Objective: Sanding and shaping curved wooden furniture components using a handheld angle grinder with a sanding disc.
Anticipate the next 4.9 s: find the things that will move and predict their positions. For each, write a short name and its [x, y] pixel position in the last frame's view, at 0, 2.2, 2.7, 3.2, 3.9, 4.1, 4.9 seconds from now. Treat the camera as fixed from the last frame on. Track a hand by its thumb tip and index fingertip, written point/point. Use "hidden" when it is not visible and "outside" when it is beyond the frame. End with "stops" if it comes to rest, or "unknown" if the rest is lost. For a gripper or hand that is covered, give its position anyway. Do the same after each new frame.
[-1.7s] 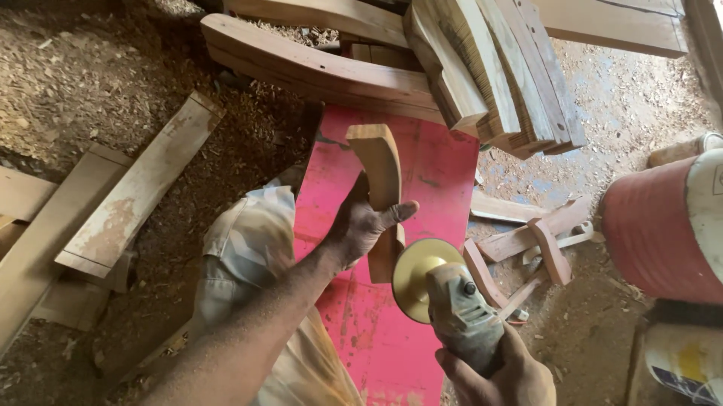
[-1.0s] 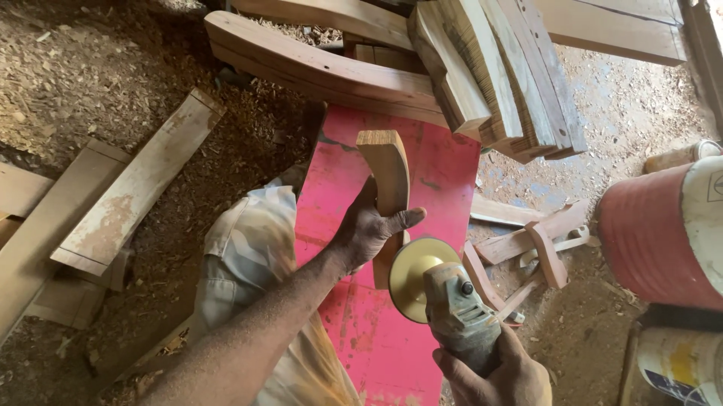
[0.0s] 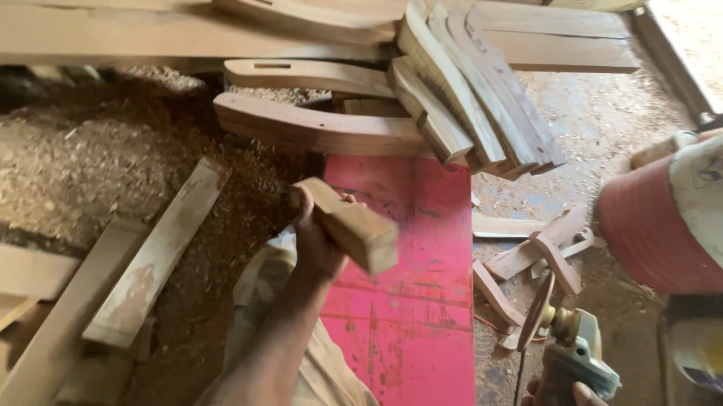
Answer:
angle grinder with sanding disc: [571, 352] hidden hidden outside outside outside [546, 367]
short curved tan wooden piece: [345, 222] [518, 267] stops
short curved pale wooden piece: [429, 109] [406, 127] [408, 274] [385, 274] [383, 275] [378, 271] [393, 291]
left hand: [304, 190]/[333, 191] [421, 152]/[399, 146] [419, 322]/[419, 300] outside/[493, 405] [406, 311]/[402, 267] [366, 291]/[379, 258] [349, 295]/[360, 270]

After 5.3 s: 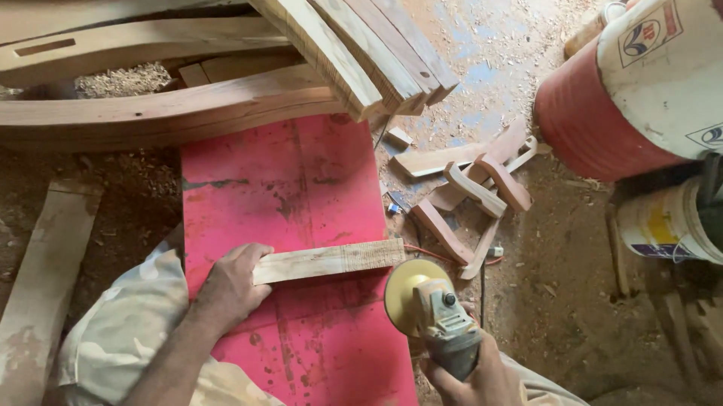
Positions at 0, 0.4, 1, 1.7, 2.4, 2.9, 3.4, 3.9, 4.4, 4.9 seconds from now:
angle grinder with sanding disc: [441, 319] [415, 309] [449, 301] [435, 297] [416, 288] [440, 280] [412, 283] [446, 295] [401, 307] [365, 307]
right hand: [428, 363]/[461, 323] [400, 353]/[440, 312] [436, 344]/[475, 318] [414, 341]/[456, 305] [405, 330]/[441, 298] [422, 324]/[454, 291] [401, 325]/[436, 298] [437, 339]/[471, 308] [391, 352]/[426, 304] [366, 358]/[402, 297]

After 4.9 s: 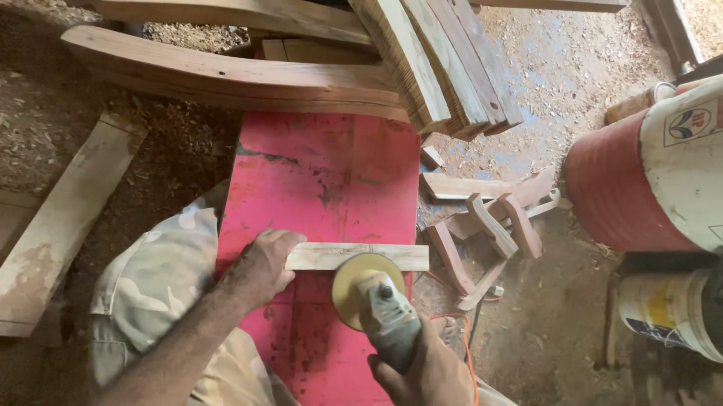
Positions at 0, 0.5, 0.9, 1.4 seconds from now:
angle grinder with sanding disc: [386, 312] [399, 296] [421, 298] [437, 301]
right hand: [379, 362]/[422, 312] [388, 342]/[428, 302] [413, 342]/[455, 303] [411, 344]/[453, 309]

